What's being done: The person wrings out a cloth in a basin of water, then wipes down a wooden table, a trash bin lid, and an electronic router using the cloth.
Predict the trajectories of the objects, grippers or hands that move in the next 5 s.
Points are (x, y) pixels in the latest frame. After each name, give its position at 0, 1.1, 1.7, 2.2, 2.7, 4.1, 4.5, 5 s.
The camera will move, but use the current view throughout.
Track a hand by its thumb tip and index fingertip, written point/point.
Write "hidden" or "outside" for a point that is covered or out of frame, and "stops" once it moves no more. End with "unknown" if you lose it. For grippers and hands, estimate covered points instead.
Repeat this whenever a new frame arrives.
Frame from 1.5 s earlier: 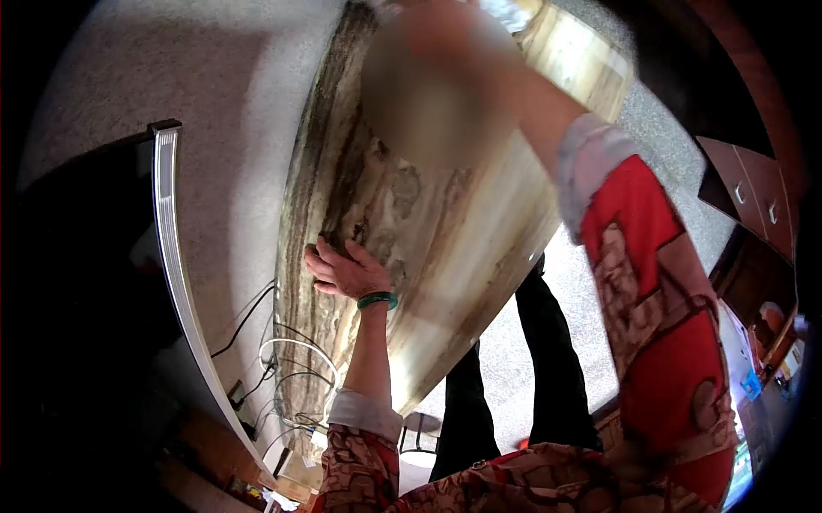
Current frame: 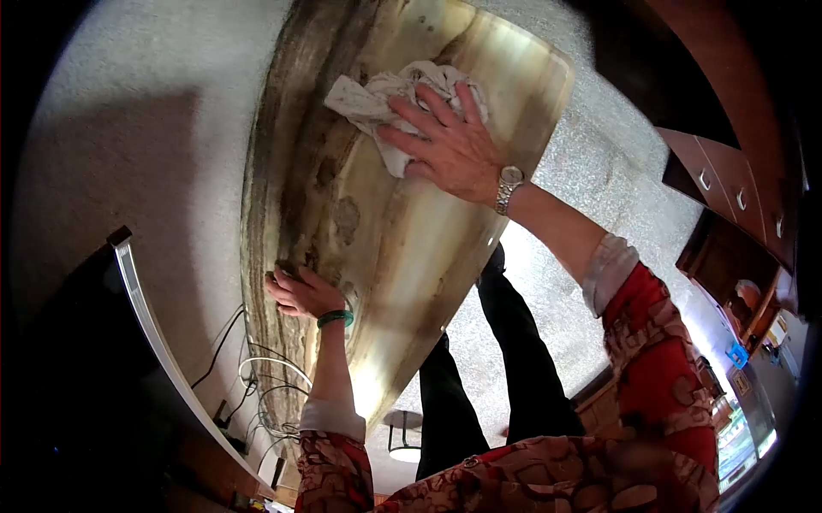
white cleaning cloth: (405, 109) (465, 71) (362, 131) (471, 188) (341, 302) (549, 106) (488, 196) (487, 128)
left hand: (299, 266)/(273, 267) (302, 265)/(274, 267) (299, 266)/(272, 267) (295, 263)/(270, 267) (269, 291)/(257, 281) (561, 80)/(552, 45) (574, 91)/(561, 54) (577, 93)/(565, 63)
right hand: (406, 159)/(384, 119) (492, 61)/(502, 23) (344, 155)/(322, 130) (458, 199)/(455, 168) (326, 325)/(307, 316) (531, 122)/(536, 111) (488, 193)/(491, 180) (482, 126)/(485, 115)

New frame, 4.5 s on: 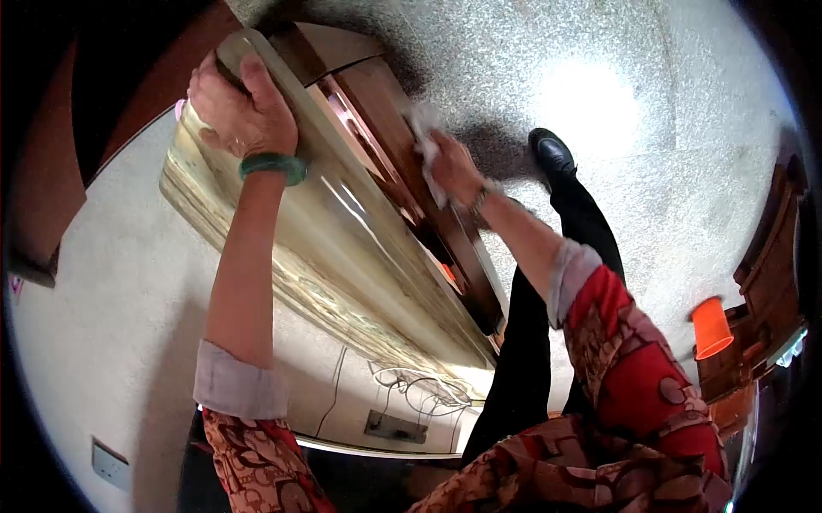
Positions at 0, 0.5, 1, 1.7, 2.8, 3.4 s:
white cleaning cloth: (428, 151) (391, 68) (288, 44) (456, 178) hidden hidden
left hand: (253, 55)/(214, 51) (252, 56)/(223, 51) (250, 55)/(218, 51) (254, 53)/(216, 51) (246, 66)/(204, 64) (225, 80)/(187, 73)
right hand: (421, 151)/(418, 130) (383, 74)/(377, 60) (314, 59)/(296, 38) (421, 148)/(418, 138) unknown

